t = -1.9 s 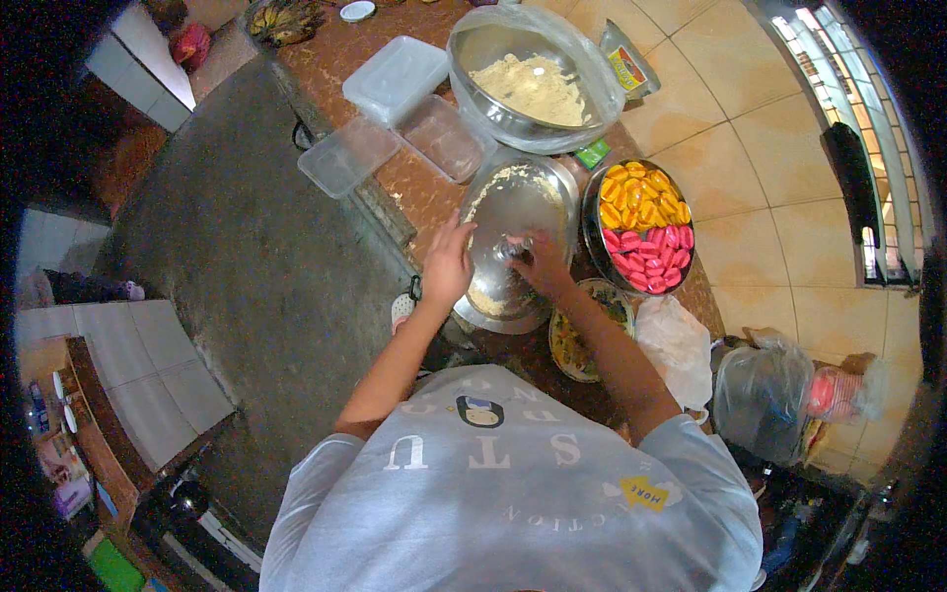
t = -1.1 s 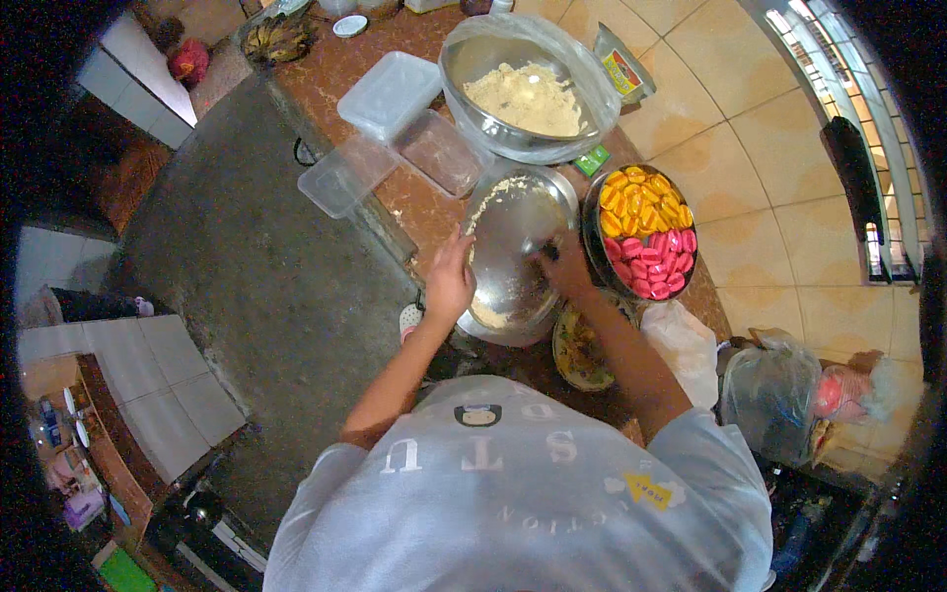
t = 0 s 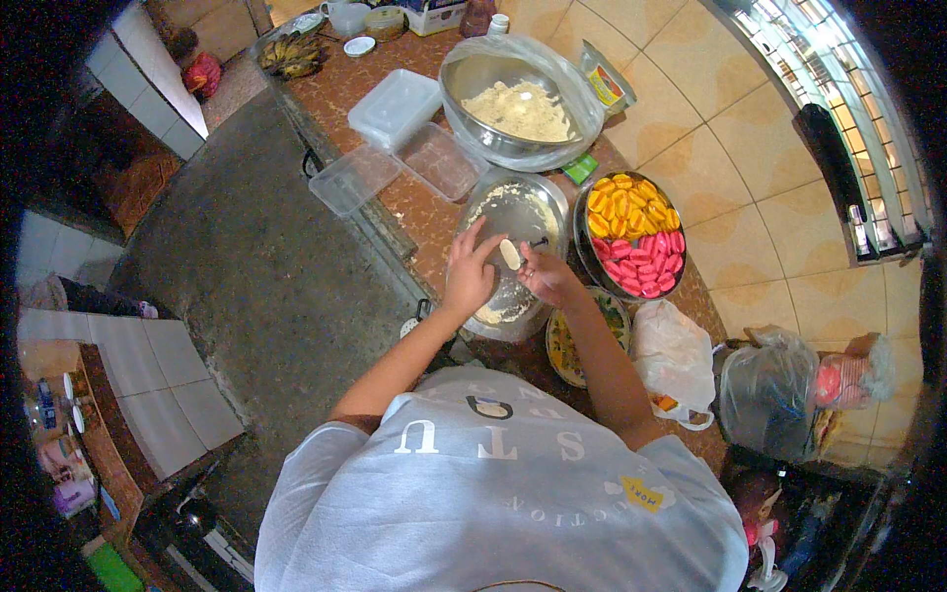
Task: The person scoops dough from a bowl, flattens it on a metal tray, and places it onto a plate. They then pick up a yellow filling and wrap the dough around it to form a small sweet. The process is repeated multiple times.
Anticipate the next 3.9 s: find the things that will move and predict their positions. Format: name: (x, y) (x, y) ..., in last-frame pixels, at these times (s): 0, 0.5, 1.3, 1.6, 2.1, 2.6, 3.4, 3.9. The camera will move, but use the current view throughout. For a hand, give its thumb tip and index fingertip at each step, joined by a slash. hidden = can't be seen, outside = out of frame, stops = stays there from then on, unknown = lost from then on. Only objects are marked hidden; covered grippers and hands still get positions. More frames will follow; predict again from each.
small oval metal mold: (512, 255) (523, 241) (505, 249) (510, 217) (497, 267) (526, 254) (530, 257) (521, 224)
left hand: (484, 267)/(502, 237) (473, 262)/(473, 242) (457, 265)/(461, 234) (456, 266)/(461, 236) (454, 266)/(460, 236) (454, 261)/(458, 232) (456, 263)/(460, 235) (456, 270)/(461, 241)
right hand: (523, 243)/(514, 249) (520, 236)/(520, 233) (494, 254)/(505, 233) (501, 227)/(510, 209) (489, 276)/(493, 254) (536, 248)/(523, 257) (517, 263)/(525, 244) (510, 238)/(519, 221)

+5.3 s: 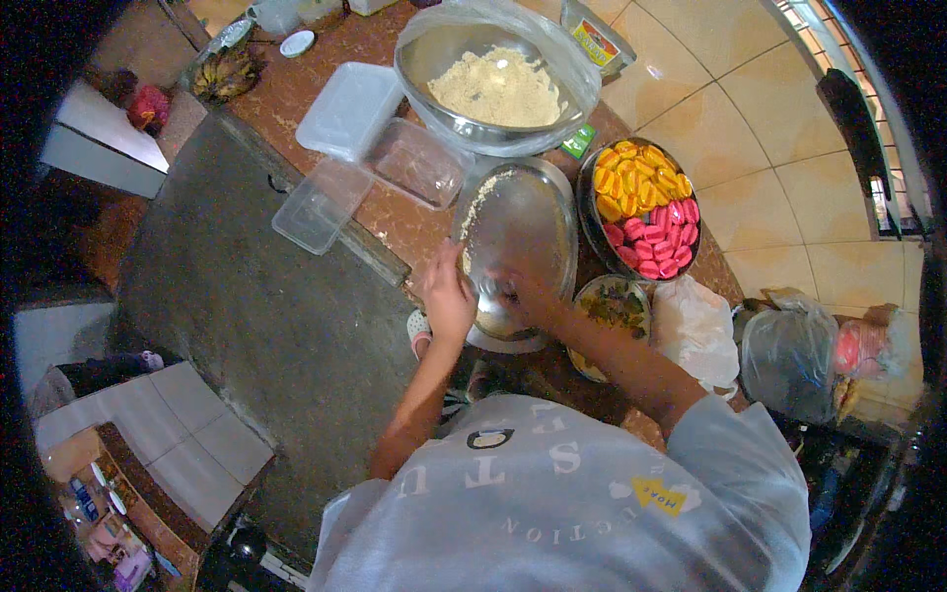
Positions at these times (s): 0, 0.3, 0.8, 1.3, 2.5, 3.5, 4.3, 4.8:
small oval metal mold: (505, 289) (494, 249) (497, 281) (529, 260) (545, 250) (550, 235) (504, 260) (494, 252)
pale oval molded sweet: hidden hidden hidden (527, 260) (543, 250) (548, 235) hidden hidden
left hand: (457, 276)/(457, 245) (456, 273)/(454, 243) (456, 270)/(452, 237) (450, 262)/(447, 233) (451, 264)/(449, 231) (512, 275)/(539, 246) (465, 260)/(453, 226) (455, 266)/(452, 229)
right hand: (504, 284)/(503, 258) (495, 272)/(499, 245) (496, 286)/(499, 261) (543, 244)/(524, 249) (563, 236)/(535, 241) (556, 245)/(545, 226) (500, 267)/(503, 248) (489, 260)/(493, 240)

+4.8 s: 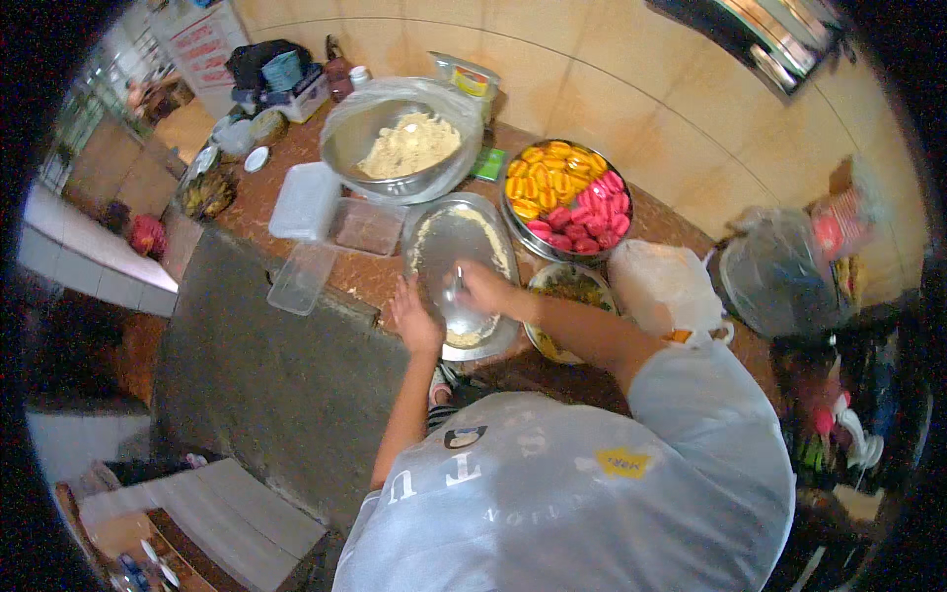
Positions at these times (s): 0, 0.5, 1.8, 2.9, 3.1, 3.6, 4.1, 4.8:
small oval metal mold: (454, 281) (464, 299) (590, 295) (567, 313) (569, 315) stops
metal mold plunger: hidden hidden (611, 292) (467, 287) stops
yellow cellophane wrapper: (567, 300) (567, 300) (568, 307) (563, 316) (565, 317) (565, 318) (576, 318) (576, 318)
left hand: (425, 302)/(411, 271) (423, 298)/(412, 267) (565, 319)/(563, 306) (555, 364)/(554, 334) (557, 365)/(557, 333) (557, 365)/(559, 333) (546, 370)/(548, 355) (340, 417)/(352, 343)
right hand: (452, 290)/(450, 271) (458, 307)/(454, 296) (591, 287)/(589, 280) (561, 324)/(568, 306) (562, 325)/(569, 309) (562, 328)/(572, 305) (614, 319)/(614, 306) (372, 385)/(349, 342)

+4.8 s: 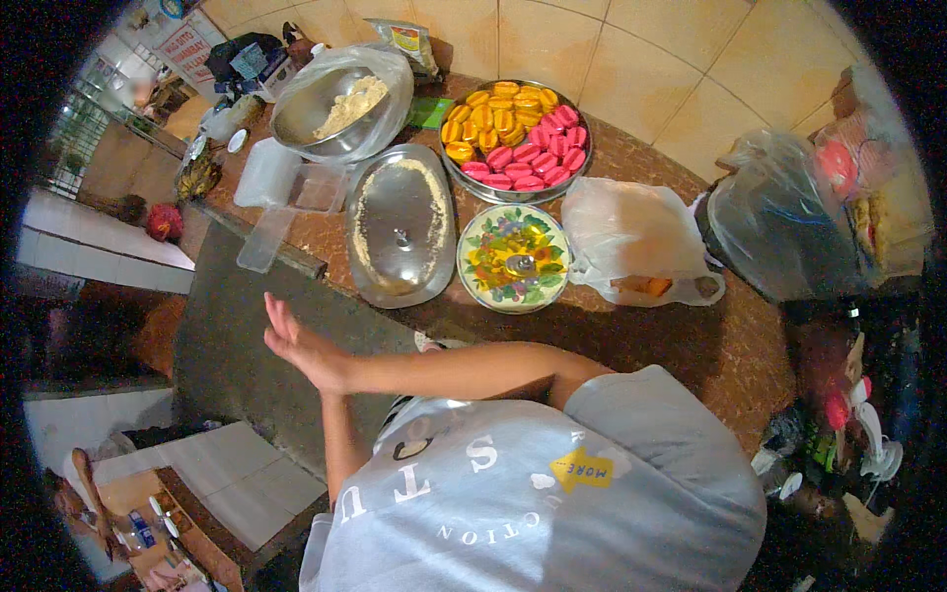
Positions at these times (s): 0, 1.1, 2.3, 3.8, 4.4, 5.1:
left hand: (253, 365)/(266, 300) (513, 310)/(507, 276) (540, 338)/(542, 301) (507, 291)/(499, 273) (516, 285)/(511, 253) (513, 280)/(512, 251)
right hand: (266, 333)/(267, 299) (560, 222)/(552, 226) (567, 275)/(565, 270) (551, 278)/(535, 253) (527, 254)/(518, 258) (528, 255)/(524, 255)

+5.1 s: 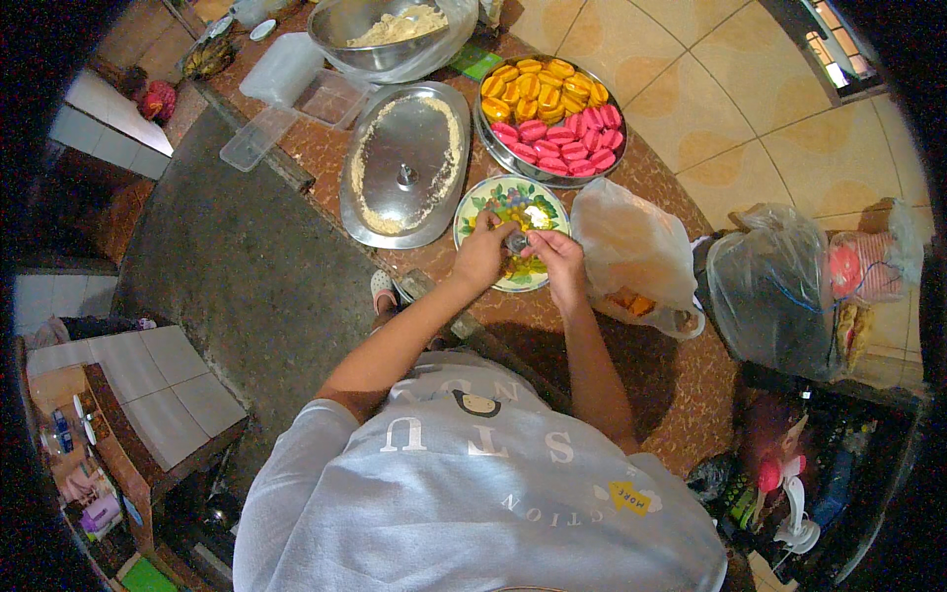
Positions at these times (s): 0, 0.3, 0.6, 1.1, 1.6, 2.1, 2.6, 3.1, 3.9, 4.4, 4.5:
small oval metal mold: (516, 241) (515, 239) (518, 239) (512, 222) (407, 185) stops
yellow cellophane wrapper: (513, 247) (513, 247) (513, 247) (516, 254) (518, 242) (529, 245) (530, 244) (525, 250) (525, 250) (531, 243) (532, 242)
left hand: (504, 254)/(514, 225) (506, 254)/(514, 226) (507, 253)/(515, 225) (503, 236)/(503, 207) (398, 203)/(391, 175) (506, 198)/(514, 183) (513, 208)/(522, 201) (497, 231)/(514, 227) (502, 229)/(516, 225) (526, 211)/(525, 207) (526, 211)/(526, 207)
right hand: (532, 235)/(526, 233) (531, 236)/(524, 234) (537, 233)/(530, 231) (538, 247)/(539, 235) (504, 286)/(510, 273) (501, 281)/(504, 273) (502, 281)/(510, 271) (497, 292)/(506, 279) (493, 298)/(500, 283) (498, 281)/(505, 276) (502, 273)/(510, 269)

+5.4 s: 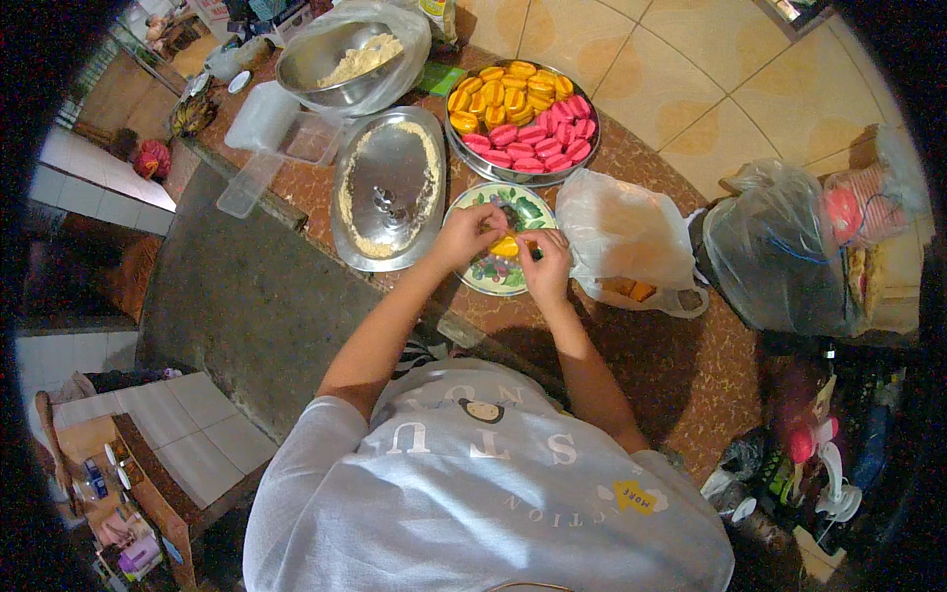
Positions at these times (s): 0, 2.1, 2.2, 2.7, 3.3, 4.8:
left hand: (498, 235)/(501, 223) (488, 238)/(504, 226) (484, 240)/(499, 231) (484, 232)/(483, 225) (488, 243)/(486, 212) (503, 265)/(495, 243)

